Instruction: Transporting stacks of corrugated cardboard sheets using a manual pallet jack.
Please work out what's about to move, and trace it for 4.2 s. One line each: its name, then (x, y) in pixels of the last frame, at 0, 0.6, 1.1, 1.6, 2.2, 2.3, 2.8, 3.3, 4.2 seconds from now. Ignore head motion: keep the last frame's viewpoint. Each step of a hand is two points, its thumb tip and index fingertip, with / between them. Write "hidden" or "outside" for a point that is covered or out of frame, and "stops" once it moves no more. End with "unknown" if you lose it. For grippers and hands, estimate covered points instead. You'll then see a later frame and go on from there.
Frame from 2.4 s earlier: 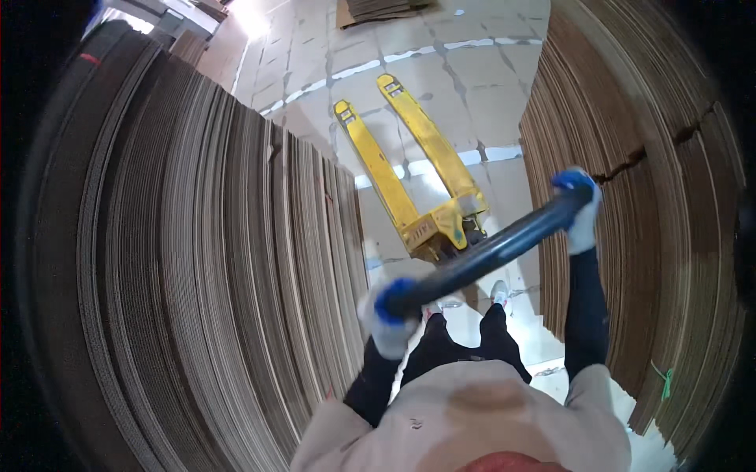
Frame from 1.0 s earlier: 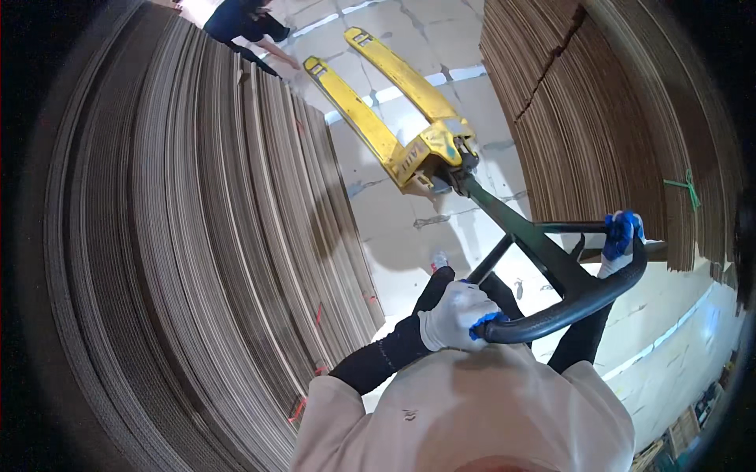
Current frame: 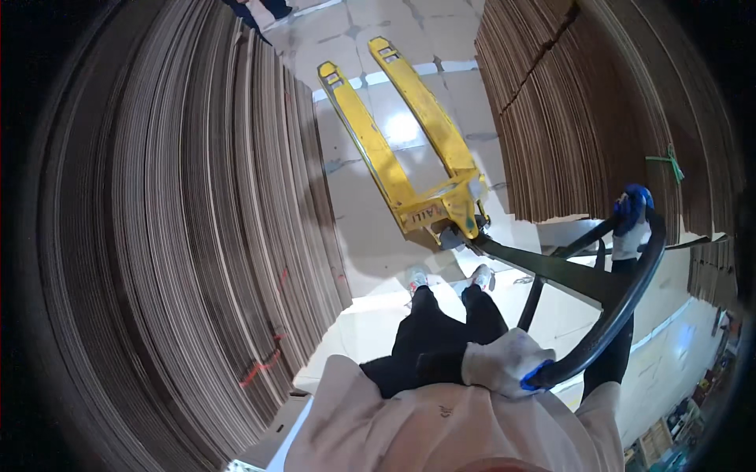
yellow manual pallet jack: (442, 205) (531, 227) (474, 217) (361, 251) (284, 227) (277, 225) (286, 231) (302, 168) (329, 21)
left hand: (539, 385)/(550, 364) (664, 322)/(661, 310) (613, 342)/(602, 334) (443, 420)/(433, 403) (229, 319)/(211, 316) (206, 303)/(194, 305) (175, 218)/(171, 214) (181, 132)/(172, 132) outside
right hand: (639, 193)/(632, 189) (584, 97)/(573, 106) (474, 72)/(471, 82) (375, 108)/(373, 119) (355, 129)/(353, 126) (378, 175)/(364, 169) (329, 170)/(327, 165) (318, 55)/(318, 56) outside

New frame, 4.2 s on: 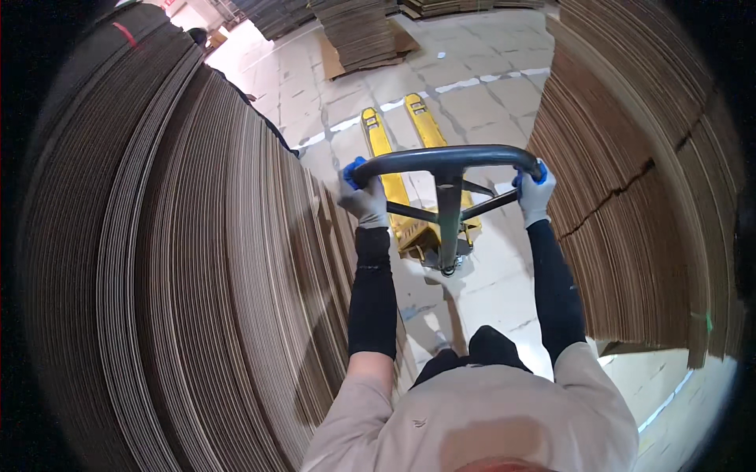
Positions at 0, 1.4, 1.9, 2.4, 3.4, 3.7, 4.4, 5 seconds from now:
yellow manual pallet jack: (435, 231) (380, 110) (376, 92) (363, 77) (344, 54) stops
left hand: (369, 164)/(359, 161) (309, 34)/(306, 38) (289, 30)/(288, 30) (295, 15)/(294, 16) outside (294, 36)/(295, 38) (230, 129)/(232, 131) (240, 108)/(241, 112)
right hand: (523, 163)/(522, 162) (389, 8)/(389, 9) (357, 7)/(360, 7) outside outside outside (287, 57)/(290, 60) (298, 95)/(298, 101)

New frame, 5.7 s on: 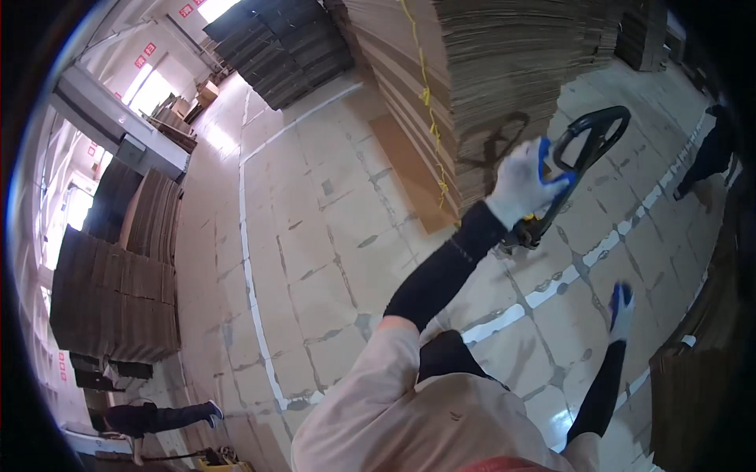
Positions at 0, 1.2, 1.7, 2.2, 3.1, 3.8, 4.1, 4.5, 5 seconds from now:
yellow manual pallet jack: (526, 219) (524, 204) (521, 207) (542, 208) (549, 207) (537, 213) (562, 210) (555, 210) (582, 207)
left hand: (568, 185)/(546, 152) (641, 234)/(635, 225) (629, 366)/(625, 364) (629, 365)/(625, 365) (612, 378)/(607, 378) (616, 378)/(614, 376) (632, 355)/(627, 355) (621, 374)/(617, 374) (634, 345)/(625, 343)
right hand: (618, 293)/(621, 287) (657, 211)/(655, 194) (651, 341)/(650, 334) (650, 346)/(649, 339) (631, 356)/(630, 353) (639, 356)/(638, 350) (653, 329)/(653, 323) (643, 356)/(641, 347) (650, 324)/(648, 314)

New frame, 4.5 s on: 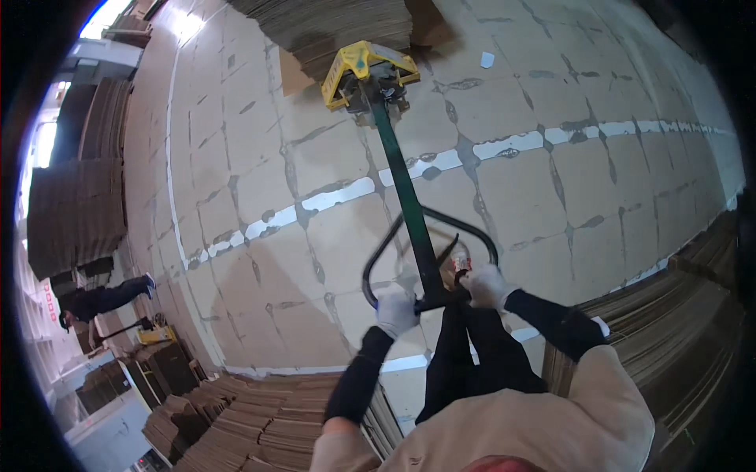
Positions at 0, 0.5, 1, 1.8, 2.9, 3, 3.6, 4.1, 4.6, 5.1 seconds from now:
yellow manual pallet jack: (369, 67) (358, 51) (358, 67) (375, 32) outside outside outside outside outside (340, 24)
tall cardboard stack with yellow ties: (337, 19) (337, 19) (337, 19) (337, 19) hidden hidden hidden outside stops
left hand: (415, 307)/(409, 303) (391, 269)/(380, 258) (419, 314)/(416, 308) outside unknown
right hand: (470, 299)/(471, 284) (451, 252)/(454, 232) (459, 302)/(462, 292) unknown

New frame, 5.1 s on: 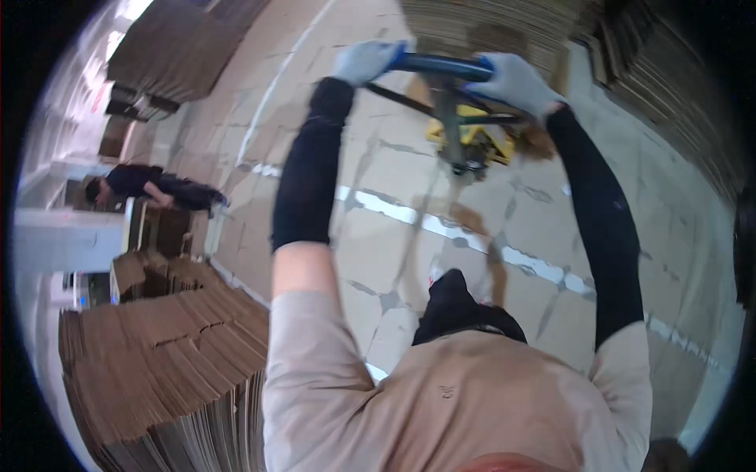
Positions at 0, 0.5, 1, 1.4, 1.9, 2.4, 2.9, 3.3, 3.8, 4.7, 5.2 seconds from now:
yellow manual pallet jack: (470, 132) (418, 118) (442, 130) (437, 140) (434, 182) (423, 161) (398, 147) (385, 155) (376, 207) (459, 302) (572, 338)
tall cardboard stack with yellow ties: (496, 26) (496, 26) (496, 26) (496, 26) (496, 26) (496, 26) (496, 26) (355, 28) (336, 130) (482, 136) (664, 119)
left hand: (403, 48)/(393, 50) (371, 220)/(367, 202) (371, 312)/(369, 298) (378, 313)/(375, 300) (366, 285)/(363, 271) (360, 322)/(359, 312) (353, 287)/(358, 279) (312, 314)/(318, 305) (343, 363)/(342, 348) (354, 390)/(350, 384) (407, 429)/(396, 423)
right hand: (475, 82)/(480, 67) (446, 239)/(450, 217) (427, 332)/(436, 325) (428, 329)/(436, 327) (422, 308)/(430, 303) (414, 340)/(422, 338) (438, 319)/(454, 308) (365, 348)/(376, 351) (400, 388)/(405, 381) (493, 395)/(506, 392) (546, 382)/(552, 379)

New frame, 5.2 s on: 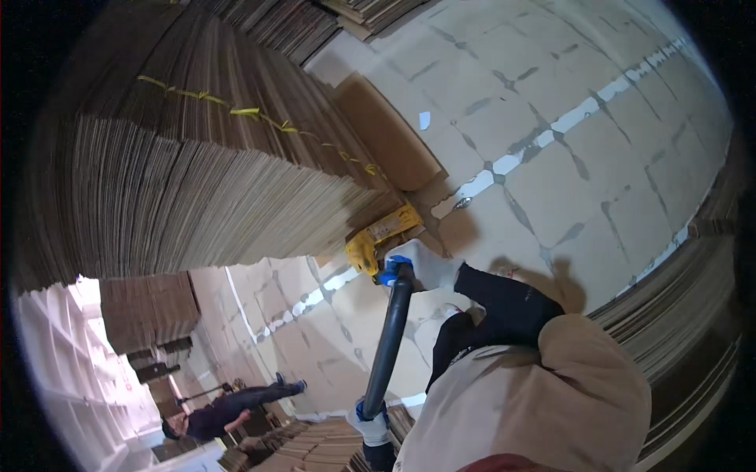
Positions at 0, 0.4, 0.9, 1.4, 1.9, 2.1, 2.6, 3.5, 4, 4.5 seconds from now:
yellow manual pallet jack: (380, 236) (360, 259) (344, 277) (415, 197) (479, 162) (485, 142) (509, 112) (530, 131) (521, 129) (491, 120)
tall cardboard stack with yellow ties: (201, 159) (217, 195) (242, 219) (208, 178) (205, 151) (223, 135) (226, 135) (285, 136) (311, 129) (258, 144)
left hand: (377, 399)/(370, 401) (359, 401)/(353, 403) (322, 397)/(304, 397) (477, 382)/(472, 390) (583, 245)/(587, 259) (598, 223)/(607, 237) (636, 197)/(635, 211) (501, 388)/(485, 387) (517, 390)/(504, 380) (482, 354)/(476, 354)
right hand: (388, 282)/(402, 274) (380, 283)/(389, 278) (365, 287)/(360, 278) (427, 224)/(426, 216) (478, 150)/(473, 145) (487, 139)/(482, 133) (521, 96)/(512, 92) (595, 163)/(580, 157) (602, 172)/(583, 164) (524, 151)/(515, 143)

